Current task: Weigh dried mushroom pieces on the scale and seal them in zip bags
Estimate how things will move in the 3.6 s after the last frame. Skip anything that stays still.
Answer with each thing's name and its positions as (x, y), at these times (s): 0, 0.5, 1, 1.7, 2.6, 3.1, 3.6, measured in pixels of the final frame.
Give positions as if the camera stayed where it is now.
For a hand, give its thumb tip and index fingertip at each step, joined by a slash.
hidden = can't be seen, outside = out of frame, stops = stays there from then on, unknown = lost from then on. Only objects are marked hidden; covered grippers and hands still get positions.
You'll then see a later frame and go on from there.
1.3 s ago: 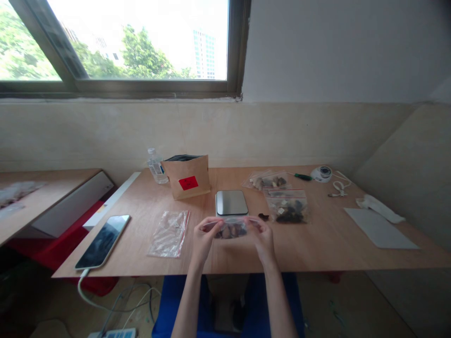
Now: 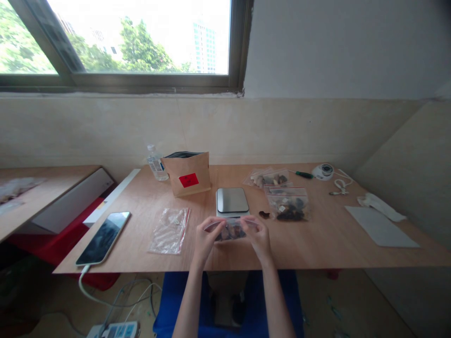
left hand: (224, 223)/(226, 223) (228, 224)/(230, 222) (229, 225)/(231, 224) (234, 226)/(234, 224) (233, 223)/(233, 223) (231, 222)/(231, 222) (218, 216)/(224, 222)
right hand: (241, 221)/(241, 221) (243, 224)/(243, 222) (241, 224)/(240, 223) (240, 225)/(238, 225) (236, 221)/(235, 222) (238, 218)/(235, 220) (251, 215)/(235, 221)

